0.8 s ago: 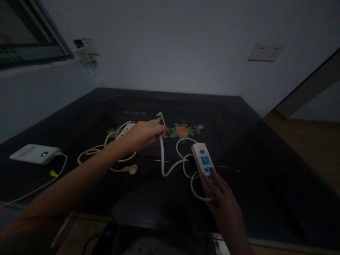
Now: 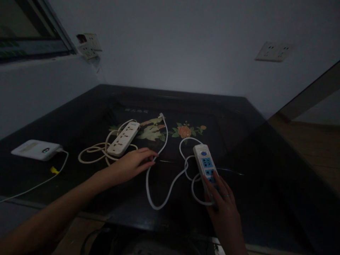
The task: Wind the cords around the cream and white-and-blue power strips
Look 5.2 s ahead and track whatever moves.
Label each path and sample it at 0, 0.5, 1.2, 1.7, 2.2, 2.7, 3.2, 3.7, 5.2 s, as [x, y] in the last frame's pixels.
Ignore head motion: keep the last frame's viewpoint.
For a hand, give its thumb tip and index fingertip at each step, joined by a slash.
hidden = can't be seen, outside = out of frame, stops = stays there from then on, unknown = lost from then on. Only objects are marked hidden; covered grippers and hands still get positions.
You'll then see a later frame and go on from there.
white-and-blue power strip with cord: [207, 169] [208, 168] [208, 168] [206, 172] [207, 176] [208, 174] [207, 165] [206, 164] [206, 155]
left hand: [153, 164]/[158, 159] [160, 162]/[165, 152] [156, 156]/[163, 155] [158, 169]/[166, 165] [162, 179]/[172, 174] [173, 171]/[178, 175] [187, 161]/[184, 160] [187, 160]/[185, 159] [187, 161]/[192, 157]
right hand: [210, 195]/[204, 177] [210, 194]/[204, 177] [217, 205]/[207, 184] [185, 133]/[183, 132] [180, 137]/[178, 136] [212, 148]/[208, 146] [205, 167]/[205, 169] [202, 172]/[201, 175] [197, 163]/[195, 158]

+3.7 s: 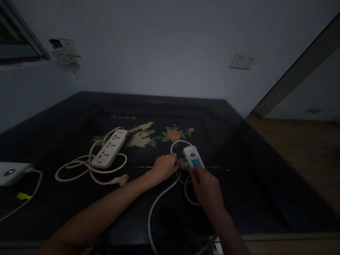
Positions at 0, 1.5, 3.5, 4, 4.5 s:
white-and-blue power strip with cord: [196, 164] [195, 157] [197, 164] [194, 163] [194, 163]
left hand: [178, 164]/[175, 163] [177, 164]/[182, 160] unknown
right hand: [192, 173]/[192, 176] [187, 165]/[185, 161] [194, 174]/[187, 169] stops

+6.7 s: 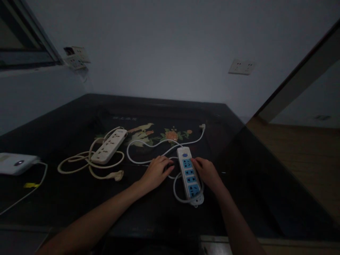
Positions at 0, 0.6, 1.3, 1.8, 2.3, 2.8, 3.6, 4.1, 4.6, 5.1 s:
white-and-blue power strip with cord: [190, 175] [170, 179] [170, 179] [156, 155] [156, 147] [150, 142] [157, 172] [164, 195] [158, 197] [148, 194]
left hand: [173, 167]/[175, 165] [169, 161]/[169, 156] [171, 167]/[169, 166] [156, 144]/[158, 145] [149, 141]/[151, 141] [144, 138]/[147, 137] [163, 172]/[170, 162] [172, 209]/[185, 184] [162, 210]/[177, 181] [156, 198]/[166, 179]
right hand: [191, 160]/[193, 168] [187, 167]/[181, 165] [183, 171]/[179, 168] [179, 175]/[177, 171] [180, 169]/[177, 165] [182, 169]/[174, 161] [196, 158]/[191, 155] [194, 158]/[191, 156] [199, 156]/[195, 154] [205, 153]/[202, 151]

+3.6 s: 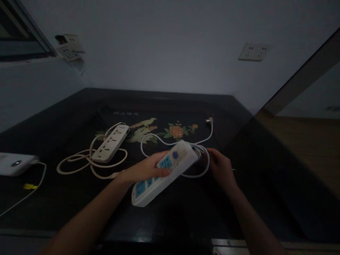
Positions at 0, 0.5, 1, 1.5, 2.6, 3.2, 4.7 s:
white-and-blue power strip with cord: [165, 172] [174, 197] [168, 199] [157, 196] [152, 198] stops
left hand: [173, 173]/[180, 161] [185, 214]/[197, 185] [173, 214]/[187, 182] [165, 201]/[175, 179] [187, 145]/[193, 143] [181, 150]/[187, 152] [181, 154]/[185, 153]
right hand: [206, 155]/[201, 152] [205, 155]/[201, 153] [210, 153]/[206, 151] [218, 150]/[213, 147] [224, 144]/[212, 150] [223, 132]/[222, 130] [220, 149]/[217, 149]

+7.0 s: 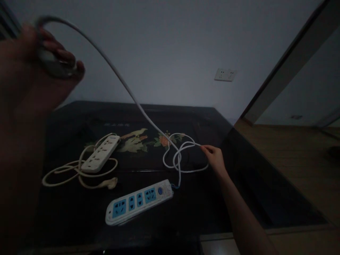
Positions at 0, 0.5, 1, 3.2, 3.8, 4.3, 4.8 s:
white-and-blue power strip with cord: [139, 201] [134, 195] [134, 195] [134, 195] [145, 187] stops
right hand: [200, 147]/[199, 148] [202, 147]/[201, 150] [206, 143]/[203, 144] [195, 141]/[196, 142] [199, 145]/[200, 146] stops

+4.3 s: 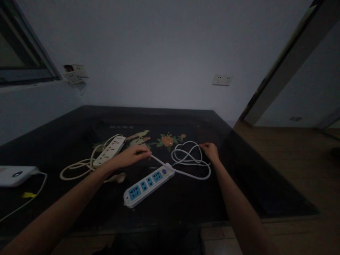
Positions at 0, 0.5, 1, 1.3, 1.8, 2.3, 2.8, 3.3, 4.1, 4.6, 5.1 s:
white-and-blue power strip with cord: [149, 184] [148, 185] [160, 170] [152, 189] [149, 188] [155, 182] [159, 179] [156, 183] [155, 184] stops
left hand: [150, 153]/[147, 160] [163, 153]/[159, 157] [202, 167]/[200, 168] [199, 157]/[201, 158] [203, 156]/[204, 156] [200, 159]/[209, 163] [215, 231]/[216, 232] [179, 102]/[183, 87] [157, 124]/[152, 128] [148, 127]/[147, 122] unknown

